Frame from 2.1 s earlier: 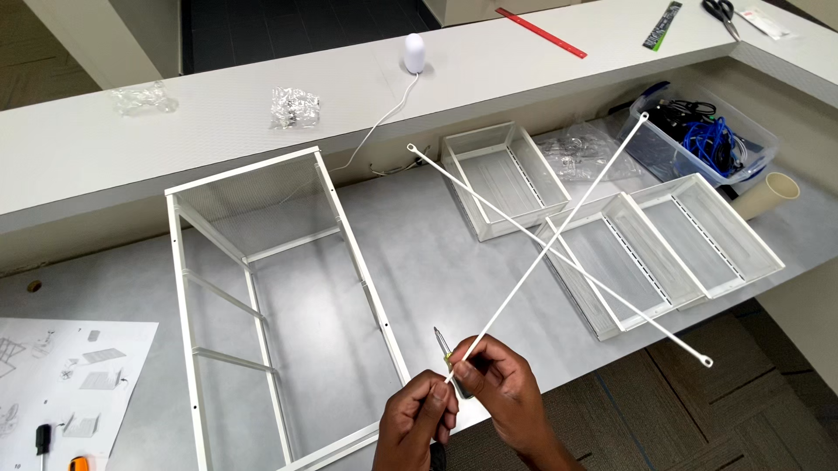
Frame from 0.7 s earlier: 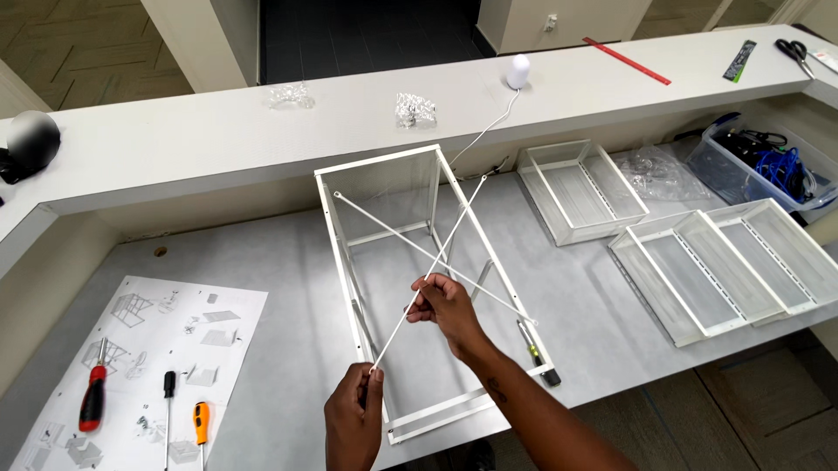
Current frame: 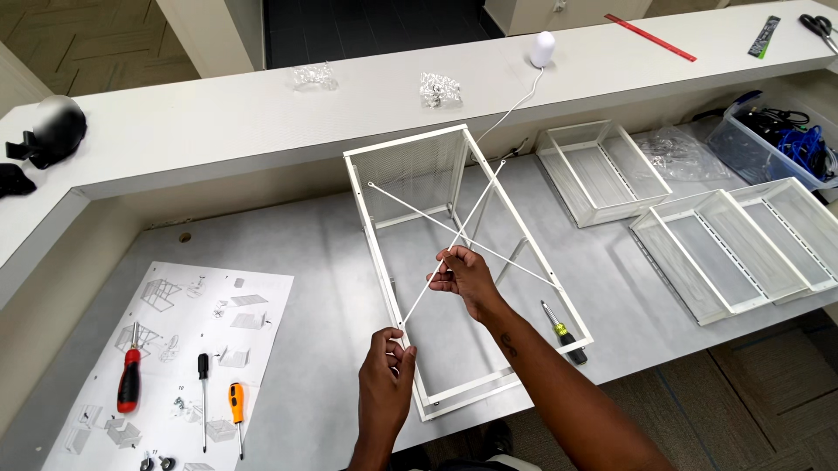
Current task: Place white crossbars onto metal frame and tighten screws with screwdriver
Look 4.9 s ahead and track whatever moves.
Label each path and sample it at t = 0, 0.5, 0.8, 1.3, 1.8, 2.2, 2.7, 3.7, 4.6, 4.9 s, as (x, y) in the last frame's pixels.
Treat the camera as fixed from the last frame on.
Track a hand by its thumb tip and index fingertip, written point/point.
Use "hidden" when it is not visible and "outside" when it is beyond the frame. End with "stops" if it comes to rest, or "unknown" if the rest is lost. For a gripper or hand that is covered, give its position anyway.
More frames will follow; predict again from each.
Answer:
left hand: (410, 349)/(404, 338) (412, 350)/(400, 336) (412, 351)/(400, 335) (407, 363)/(396, 347) (352, 400)/(344, 393) (284, 426)/(279, 425) (221, 421)/(210, 418) (211, 410)/(192, 402) (231, 417)/(232, 409) (300, 388)/(305, 377)
right hand: (442, 256)/(444, 267) (443, 259)/(439, 263) (439, 258)/(433, 262) (439, 251)/(434, 259) (448, 250)/(441, 253) (449, 305)/(445, 290) (403, 365)/(402, 360) (421, 378)/(414, 375) (385, 390)/(380, 390) (387, 394)/(379, 393)

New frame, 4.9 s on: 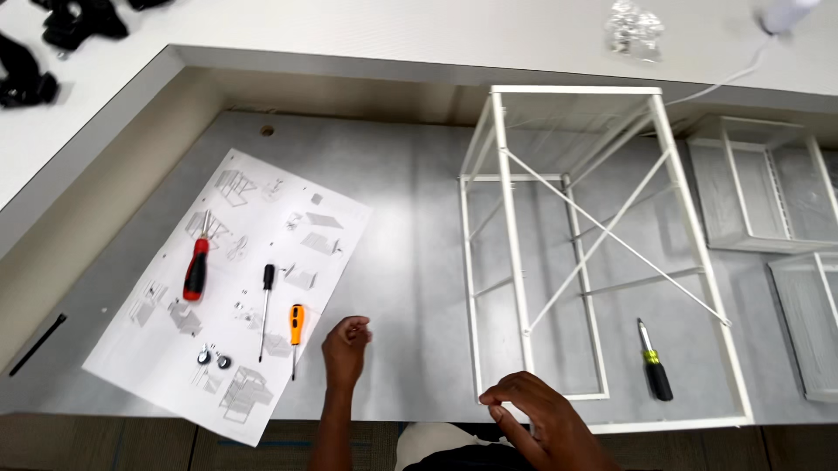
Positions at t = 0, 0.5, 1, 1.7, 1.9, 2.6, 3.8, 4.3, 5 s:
small metal screw: hidden (608, 381) (742, 419) (782, 423) (772, 402) (736, 326) (717, 320) hidden hidden
left hand: (361, 333)/(368, 322) (601, 380)/(604, 375) (764, 424)/(762, 420) (789, 427)/(825, 429) (808, 422)/(823, 411) (739, 353)/(719, 313) (770, 380)/(728, 310) (761, 376)/(723, 311) (758, 373)/(721, 312)
right hand: (492, 411)/(479, 403) (617, 401)/(605, 390) (728, 422)/(703, 408) (757, 422)/(749, 414) (761, 416)/(730, 396) (743, 334)/(730, 322) (722, 327)/(723, 326) (733, 328)/(730, 328) (708, 326)/(710, 328)

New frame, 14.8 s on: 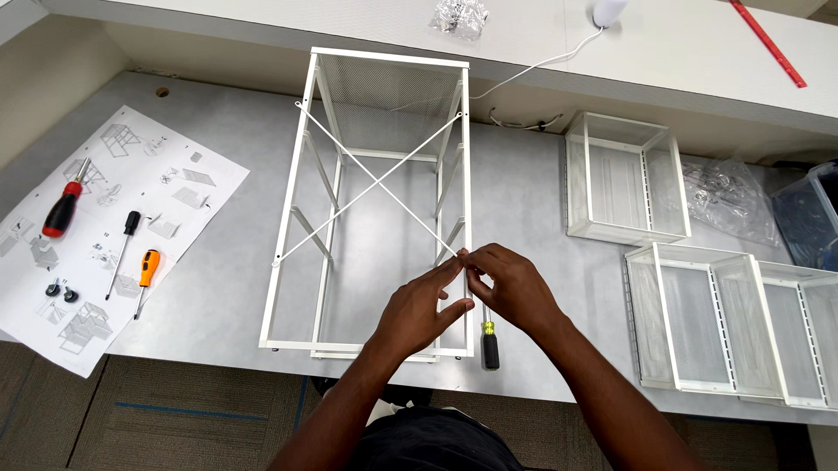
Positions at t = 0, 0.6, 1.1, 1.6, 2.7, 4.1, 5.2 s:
black and yellow-green screwdriver: (488, 331) (488, 331) (488, 331) (488, 331) (488, 331) (485, 329) (560, 276)
small metal screw: hidden hidden (466, 265) hidden (462, 265) (449, 302) (459, 287)
left hand: (467, 304)/(463, 259) (467, 305)/(465, 258) (465, 304)/(463, 257) (464, 305)/(464, 256) (463, 300)/(465, 252) (445, 307)/(448, 312) (454, 287)/(460, 292)
right hand: (468, 271)/(465, 267) (469, 271)/(468, 266) (466, 269)/(468, 267) (464, 268)/(470, 270) (465, 268)/(469, 268) (475, 351)/(495, 339) (604, 276)/(576, 261)

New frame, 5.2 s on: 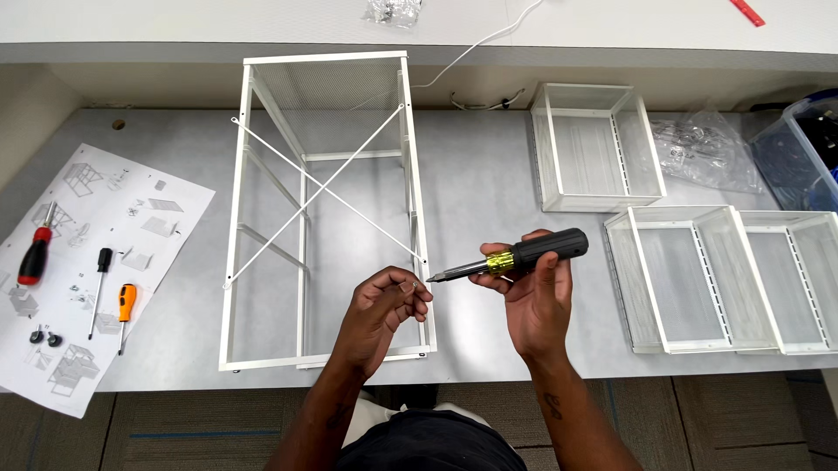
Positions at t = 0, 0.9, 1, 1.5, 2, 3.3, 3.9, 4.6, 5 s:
black and yellow-green screwdriver: (508, 260) (489, 209) (485, 205) (445, 196) (426, 199) (439, 214) (427, 214) (429, 221) (419, 215)
small metal screw: (416, 284) (422, 251) (423, 252) (424, 249) (424, 253) hidden hidden hidden hidden
left hand: (411, 285)/(419, 289) (416, 252)/(425, 256) (418, 253)/(427, 256) (421, 253)/(421, 251) (423, 257)/(421, 254) (466, 224)/(431, 187) (448, 213)/(438, 174) (434, 196)/(456, 190) (452, 207)/(450, 195)
right hand: (556, 254)/(530, 242) (469, 209)/(439, 221) (468, 205)/(439, 218) (426, 209)/(419, 215) (409, 215)/(411, 224) (427, 235)/(450, 253) (429, 218)/(428, 192) (433, 217)/(425, 190) (416, 229)/(420, 218)

